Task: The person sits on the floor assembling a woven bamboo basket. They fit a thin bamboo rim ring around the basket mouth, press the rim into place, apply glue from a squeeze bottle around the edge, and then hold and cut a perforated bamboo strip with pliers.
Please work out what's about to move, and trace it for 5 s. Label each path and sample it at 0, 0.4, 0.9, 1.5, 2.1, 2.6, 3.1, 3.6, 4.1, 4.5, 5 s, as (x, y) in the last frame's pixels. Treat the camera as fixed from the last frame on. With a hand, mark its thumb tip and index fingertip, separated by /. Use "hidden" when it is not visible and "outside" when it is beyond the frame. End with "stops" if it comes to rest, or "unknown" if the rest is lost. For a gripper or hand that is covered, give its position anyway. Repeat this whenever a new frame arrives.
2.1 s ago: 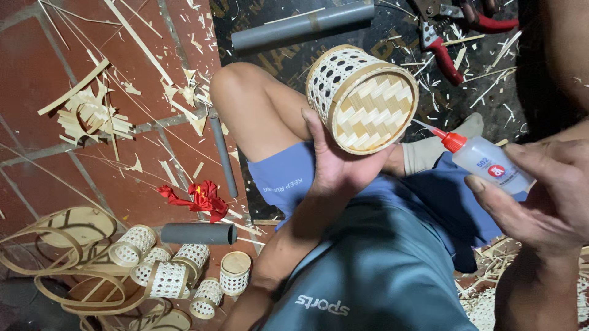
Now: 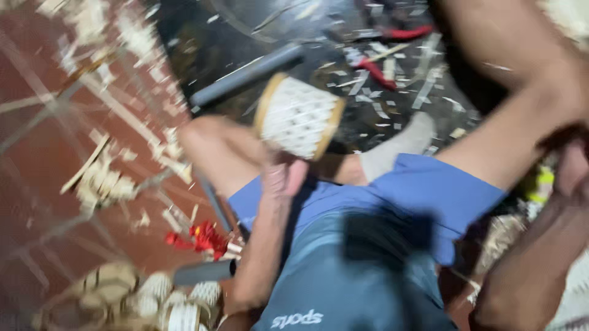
round woven bamboo basket: (299, 117) (296, 115) (312, 107) (342, 122) (345, 137) (343, 140) (342, 137) (344, 137) (346, 134) (348, 131) (353, 130)
left hand: (273, 145)/(285, 111) (275, 130)/(286, 107) (280, 113)/(308, 99) (310, 109)/(350, 112) (341, 123)/(336, 112) (340, 128)/(334, 116) (332, 147)/(321, 144) (334, 148)/(323, 143) (338, 151)/(327, 146) (340, 154)/(331, 149) (326, 161)/(320, 133)

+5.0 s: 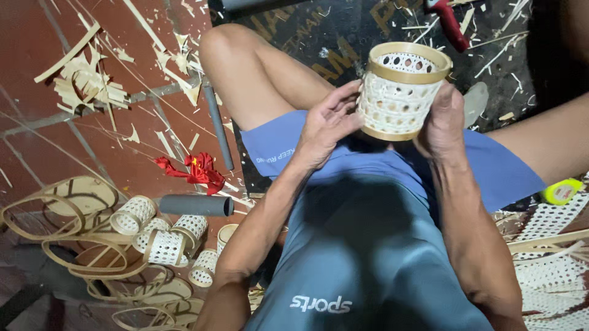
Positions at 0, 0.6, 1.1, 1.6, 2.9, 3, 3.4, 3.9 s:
round woven bamboo basket: (401, 91) (377, 98) (351, 106) (145, 201) hidden hidden hidden hidden
left hand: (360, 120)/(358, 87) (362, 139)/(347, 75) (340, 142)/(327, 68) (177, 185)/(181, 180) (282, 60)/(283, 50) (275, 58)/(274, 48) (274, 52)/(267, 45) (276, 35)/(270, 23)
right hand: (450, 88)/(412, 71) (429, 80)/(394, 64) (380, 86)/(363, 77) (337, 63)/(338, 68) (577, 267)/(571, 263) (570, 280)/(566, 277) (521, 312)/(523, 319) (478, 308)/(482, 312)

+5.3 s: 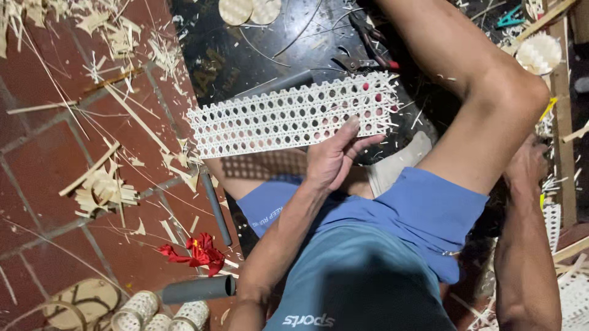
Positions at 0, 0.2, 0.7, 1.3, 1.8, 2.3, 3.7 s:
white perforated woven strip: (294, 116) (287, 113) (281, 121) (273, 142) (264, 141) (261, 123) (282, 158)
dark metal scissors: hidden hidden (405, 170) (394, 171) (385, 167) (376, 171) (393, 139)
left hand: (352, 122)/(359, 106) (348, 115)/(355, 98) (363, 125)/(368, 110) (359, 138)/(359, 123) (341, 133)/(345, 122) (321, 122)/(327, 107) (362, 159)/(360, 143)
right hand: (493, 133)/(530, 128) (508, 145)/(529, 145) (388, 193)/(391, 162) (375, 187)/(374, 158) (368, 190)/(366, 159) (363, 197)/(363, 161) (375, 169)/(376, 152)

